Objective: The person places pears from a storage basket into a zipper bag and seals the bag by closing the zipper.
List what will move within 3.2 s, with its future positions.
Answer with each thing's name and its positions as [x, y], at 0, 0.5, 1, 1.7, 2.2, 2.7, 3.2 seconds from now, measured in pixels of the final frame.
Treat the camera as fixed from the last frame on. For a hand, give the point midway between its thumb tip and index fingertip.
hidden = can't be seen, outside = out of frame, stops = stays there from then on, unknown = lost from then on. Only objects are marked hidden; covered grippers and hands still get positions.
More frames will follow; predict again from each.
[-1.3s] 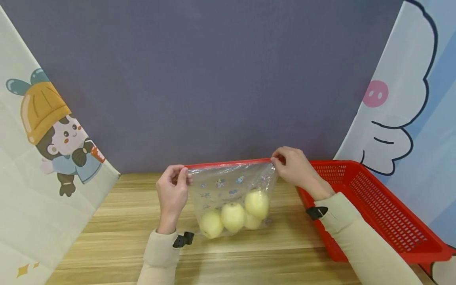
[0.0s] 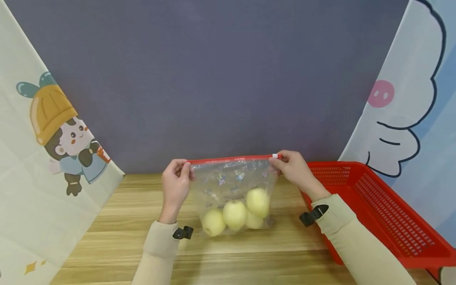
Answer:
clear zipper bag of pears: [234, 196] [238, 180] [239, 172] [239, 190] [241, 205] [241, 211] [242, 223]
left hand: [191, 164] [197, 154] [201, 146] [202, 171] [211, 193] [223, 230] [223, 258]
right hand: [272, 163] [274, 154] [276, 147] [271, 174] [269, 196] [264, 230] [262, 254]

